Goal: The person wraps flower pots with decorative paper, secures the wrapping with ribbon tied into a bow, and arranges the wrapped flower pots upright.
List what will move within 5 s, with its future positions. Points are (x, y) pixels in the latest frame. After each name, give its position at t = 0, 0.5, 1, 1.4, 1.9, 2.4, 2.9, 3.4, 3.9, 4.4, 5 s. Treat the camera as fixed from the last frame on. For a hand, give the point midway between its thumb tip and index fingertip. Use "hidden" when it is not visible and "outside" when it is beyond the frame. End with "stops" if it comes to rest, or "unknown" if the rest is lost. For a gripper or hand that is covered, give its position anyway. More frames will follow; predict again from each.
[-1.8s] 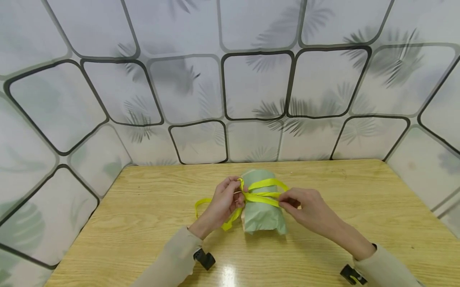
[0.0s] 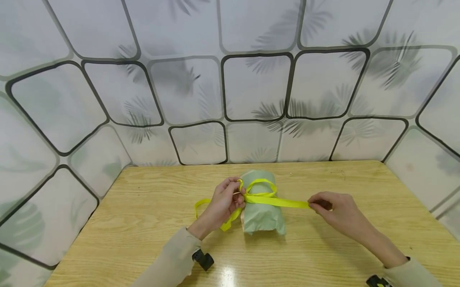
left hand: (241, 181) (240, 181) (241, 181) (241, 181) (242, 181) (242, 181) (250, 184) (255, 189) (255, 191) (257, 190) (253, 188)
right hand: (308, 205) (316, 202) (320, 201) (298, 200) (257, 203) (269, 202) (273, 200) (266, 200) (261, 189) (262, 190) (268, 195)

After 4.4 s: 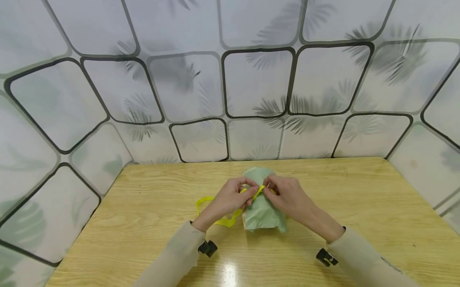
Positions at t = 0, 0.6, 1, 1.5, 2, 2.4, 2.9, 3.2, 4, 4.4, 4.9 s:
left hand: (258, 188) (255, 185) (258, 189) (257, 187) (255, 186) (258, 189) (255, 185) (253, 183) (240, 183) (241, 180) (240, 178)
right hand: (263, 188) (270, 193) (274, 197) (264, 193) (262, 190) (263, 189) (262, 194) (261, 186) (276, 181) stops

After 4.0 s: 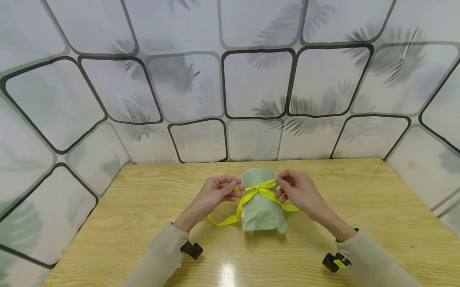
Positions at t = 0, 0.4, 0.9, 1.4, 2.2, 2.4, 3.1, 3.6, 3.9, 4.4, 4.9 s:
left hand: (240, 184) (240, 181) (239, 179) (239, 182) (244, 174) (243, 178) (241, 181) (239, 180) (243, 177) (234, 177) (239, 183)

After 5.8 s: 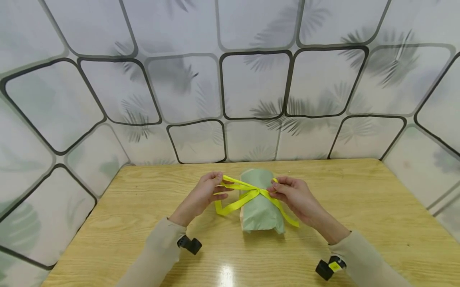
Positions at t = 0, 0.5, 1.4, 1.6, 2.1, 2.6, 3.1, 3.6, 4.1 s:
flower pot wrapped in green paper: (260, 204) (260, 204) (260, 204) (259, 204) (260, 204) (256, 180) (254, 181) (253, 186) (252, 192)
yellow ribbon: (259, 191) (259, 193) (260, 191) (260, 191) (260, 192) (258, 188) (255, 194) (251, 203) (250, 208)
left hand: (225, 175) (231, 180) (243, 196) (246, 202) (247, 203) (245, 183) (243, 183) (241, 190) (240, 194)
right hand: (272, 184) (273, 183) (275, 189) (270, 195) (269, 197) (266, 181) (265, 182) (261, 189) (261, 193)

